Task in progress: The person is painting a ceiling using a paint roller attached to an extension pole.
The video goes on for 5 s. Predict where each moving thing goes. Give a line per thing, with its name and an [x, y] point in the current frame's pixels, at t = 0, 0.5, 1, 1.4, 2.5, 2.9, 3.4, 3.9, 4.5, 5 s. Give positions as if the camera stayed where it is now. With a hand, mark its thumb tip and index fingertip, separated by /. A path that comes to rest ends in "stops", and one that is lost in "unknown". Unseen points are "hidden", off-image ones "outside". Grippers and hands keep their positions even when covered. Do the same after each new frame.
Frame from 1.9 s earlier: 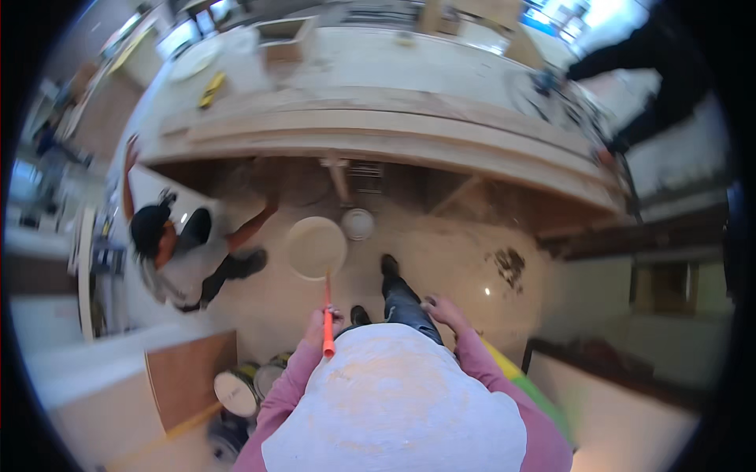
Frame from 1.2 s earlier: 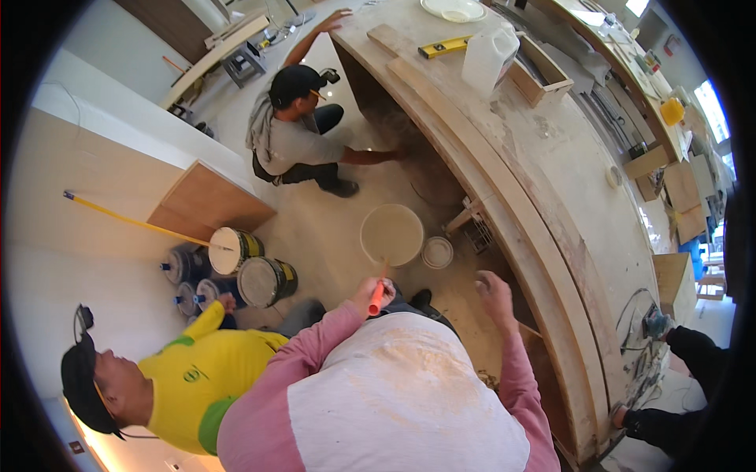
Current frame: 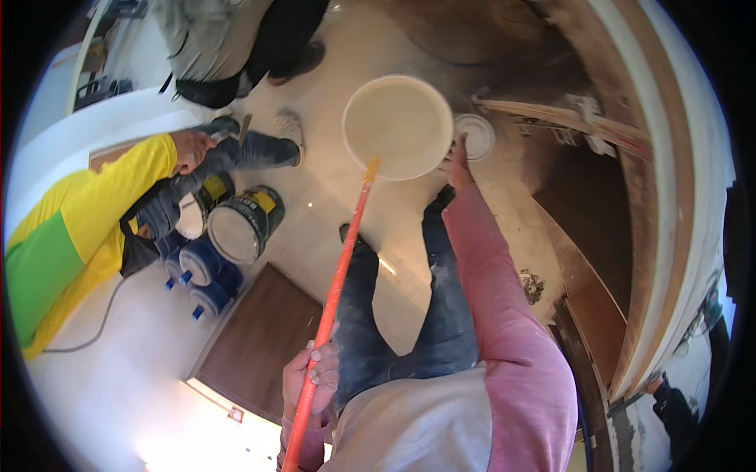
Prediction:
paint roller on orange extension pole: [340, 277] [309, 286] [343, 291] [372, 288] [419, 297] [423, 286] [416, 294] [419, 297] [394, 308] [388, 317]
white open paint bucket: [397, 127] [348, 145] [343, 149] stops
left hand: [309, 345]/[335, 329] [291, 346]/[313, 329] [347, 305]/[357, 309] [392, 298]/[402, 298] [332, 321]/[331, 311] [326, 324]/[324, 312] [330, 324]/[328, 312] [331, 317]/[330, 307] [314, 308]/[312, 295] [303, 308]/[306, 303]
right hand: [464, 132]/[448, 142] [401, 169]/[387, 178] [386, 290]/[387, 278] [393, 351]/[391, 353] [464, 349]/[476, 341] [467, 331]/[481, 328] [465, 345]/[477, 342] [466, 355]/[479, 349] [447, 370]/[456, 363] [426, 378]/[436, 372]

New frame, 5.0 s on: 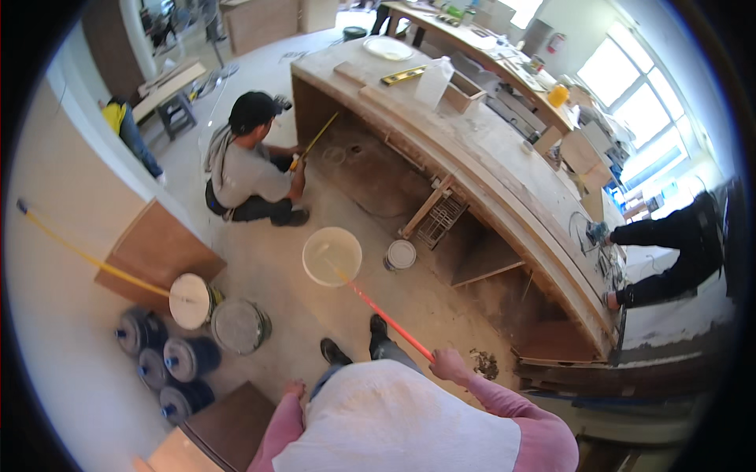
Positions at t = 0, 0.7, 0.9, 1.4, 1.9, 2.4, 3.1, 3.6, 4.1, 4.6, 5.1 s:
paint roller on orange extension pole: [386, 317] [392, 319] [395, 319] [397, 313] [403, 318] [407, 319] [406, 322] [402, 319] [403, 318] [399, 323] [398, 321]
left hand: [302, 381]/[303, 381] [316, 365]/[316, 363] [337, 385]/[340, 388] [344, 378]/[345, 379] [354, 390]/[349, 388] [357, 389]/[352, 387] [357, 399]/[353, 396] [358, 403]/[354, 400] [357, 397]/[354, 394] stops
right hand: [430, 361]/[434, 357] [435, 363]/[437, 359] [437, 364]/[438, 360] [444, 355]/[444, 351] [444, 356]/[444, 353] [447, 356]/[448, 351] [448, 357]/[448, 354] [445, 360]/[447, 354] stops

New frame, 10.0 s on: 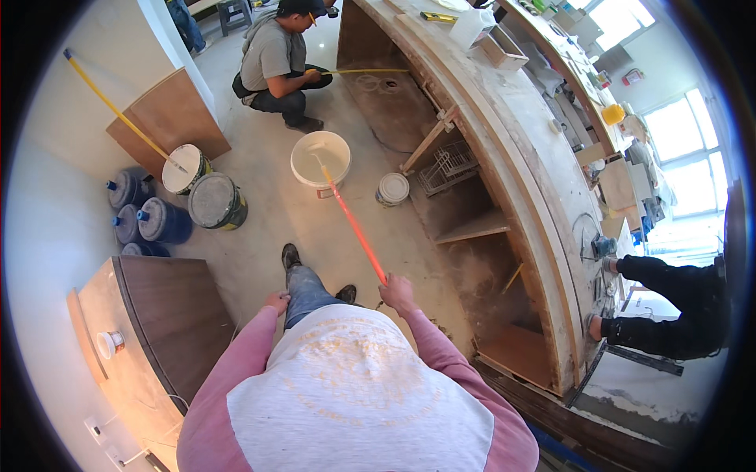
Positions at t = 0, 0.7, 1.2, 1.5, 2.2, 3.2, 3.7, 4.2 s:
paint roller on orange extension pole: [354, 225] [350, 224] [355, 241] [365, 255] [362, 253] [355, 243] [347, 239] [342, 238]
left hand: [289, 296]/[289, 295] [288, 301]/[286, 300] [286, 299]/[285, 299] [281, 296]/[279, 293] [280, 290]/[278, 287] [280, 288]/[280, 285] [269, 266]/[267, 269] [254, 245]/[255, 240]
right hand: [383, 288]/[390, 284] [381, 287]/[387, 282] [385, 306]/[392, 303] [389, 316]/[392, 312] [385, 321]/[388, 317] [388, 324]/[396, 322] [379, 325]/[389, 330] [356, 322]/[364, 329]

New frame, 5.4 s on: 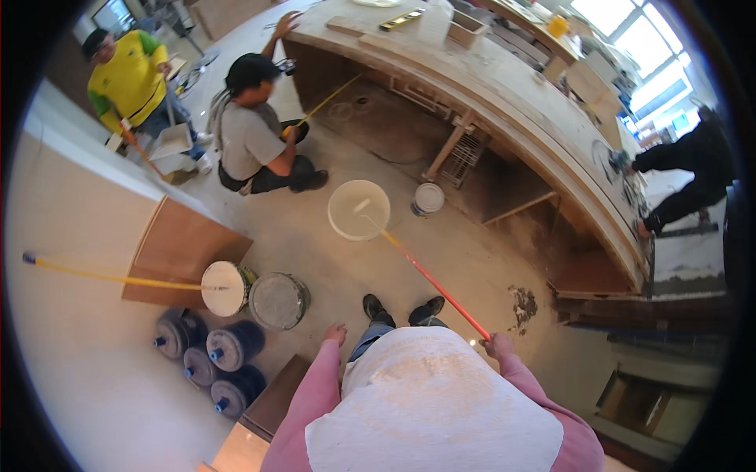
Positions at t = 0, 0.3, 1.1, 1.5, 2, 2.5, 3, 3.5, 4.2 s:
paint roller on orange extension pole: [425, 274] [429, 284] [426, 282] [420, 274] [427, 280] [431, 275] [442, 260] [445, 238] [446, 209]
left hand: [347, 328]/[347, 324] [345, 325]/[345, 320] [350, 323]/[348, 319] [352, 325]/[350, 321] [349, 321]/[348, 319] [355, 334]/[354, 329] [347, 307]/[347, 303] [400, 266]/[394, 265] [403, 252]/[399, 253]
right hand: [482, 343]/[489, 345] [470, 347]/[477, 348] [471, 348]/[478, 350] [474, 347]/[482, 348] [476, 345]/[484, 347] [487, 335]/[495, 334] [493, 307]/[498, 308] [517, 271]/[522, 269] [519, 235]/[528, 234]

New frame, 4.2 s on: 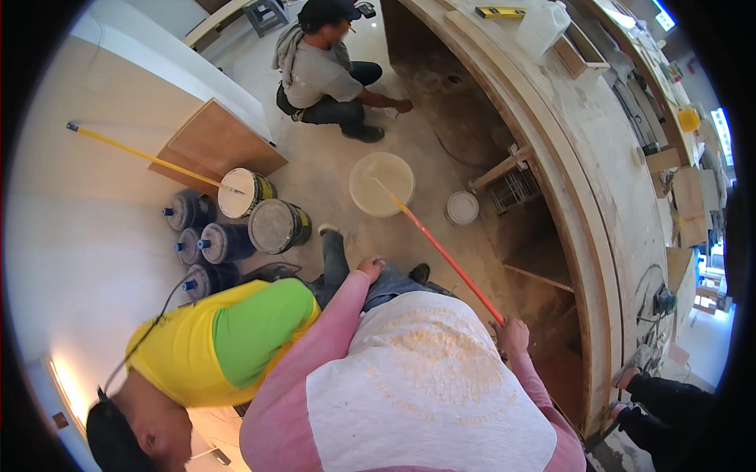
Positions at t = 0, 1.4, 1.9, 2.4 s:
paint roller on orange extension pole: [443, 251] [384, 254] [380, 268] [385, 269]
left hand: [385, 263]/[383, 260] [347, 243]/[346, 247] [387, 250]/[388, 262] [390, 273]/[391, 273]
right hand: [494, 324]/[505, 328] [388, 325]/[395, 340] [383, 329]/[388, 341] [384, 347]/[390, 354]

